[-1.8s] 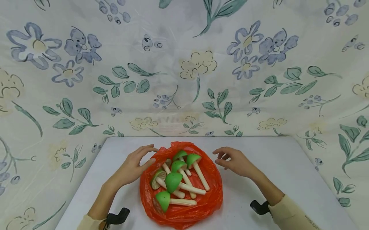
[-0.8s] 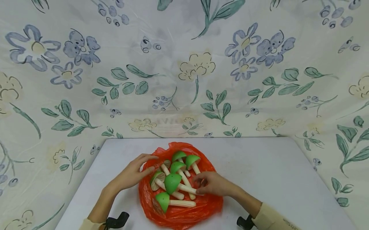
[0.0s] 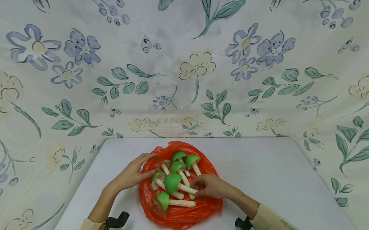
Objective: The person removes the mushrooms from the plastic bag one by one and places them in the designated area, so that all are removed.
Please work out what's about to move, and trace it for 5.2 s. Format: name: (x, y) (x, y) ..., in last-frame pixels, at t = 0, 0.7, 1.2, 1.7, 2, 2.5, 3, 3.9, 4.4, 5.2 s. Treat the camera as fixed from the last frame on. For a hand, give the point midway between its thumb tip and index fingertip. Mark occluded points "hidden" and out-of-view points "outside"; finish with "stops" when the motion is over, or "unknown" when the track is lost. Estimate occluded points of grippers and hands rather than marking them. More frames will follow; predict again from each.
green-capped toy mushroom: (183, 188) (183, 187) (182, 184) (188, 173) (197, 162) (212, 152) (221, 151) (218, 156) stops
right hand: (184, 191) (183, 190) (183, 187) (188, 180) (193, 172) (205, 161) (215, 160) (214, 165) (214, 165) (208, 160)

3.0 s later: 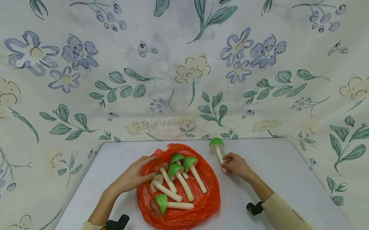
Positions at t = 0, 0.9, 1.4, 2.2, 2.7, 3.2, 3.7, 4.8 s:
right hand: (212, 162) (212, 166) (212, 167) (205, 162) (193, 169) (189, 177) stops

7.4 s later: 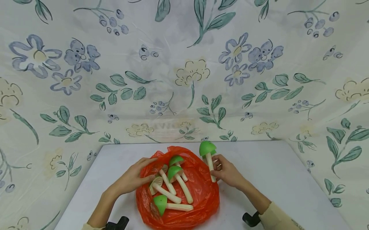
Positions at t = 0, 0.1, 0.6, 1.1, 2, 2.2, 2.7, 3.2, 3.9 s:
green-capped toy mushroom: (209, 160) (212, 159) (223, 155) stops
right hand: (200, 166) (202, 165) (214, 160) (218, 161) (218, 164) (218, 164) (218, 164) (215, 159) (186, 174)

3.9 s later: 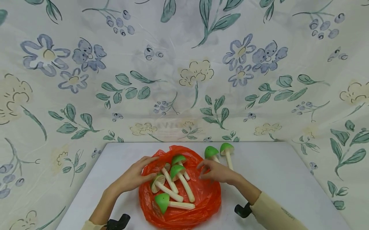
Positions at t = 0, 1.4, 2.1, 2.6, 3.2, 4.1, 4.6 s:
green-capped toy mushroom: (183, 181) (184, 180) (187, 174) (200, 167) (216, 154) (241, 148) (243, 153)
right hand: (189, 173) (177, 184) (181, 178) (191, 169) (207, 158) (230, 150) (234, 155)

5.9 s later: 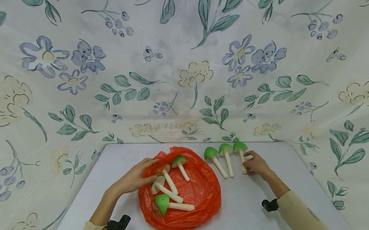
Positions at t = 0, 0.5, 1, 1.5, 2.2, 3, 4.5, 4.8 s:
right hand: (233, 159) (233, 159) (233, 159) (231, 156) (197, 169) (171, 197) (172, 204) (175, 202)

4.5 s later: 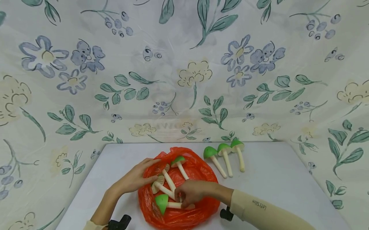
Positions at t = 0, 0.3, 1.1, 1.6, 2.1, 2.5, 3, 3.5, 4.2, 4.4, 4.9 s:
green-capped toy mushroom: (173, 205) (175, 204) (185, 186) (206, 173) (232, 164) (247, 152) (254, 150) (253, 156) stops
right hand: (172, 203) (174, 202) (183, 187) (199, 175) (225, 167) (236, 155) (244, 154) stops

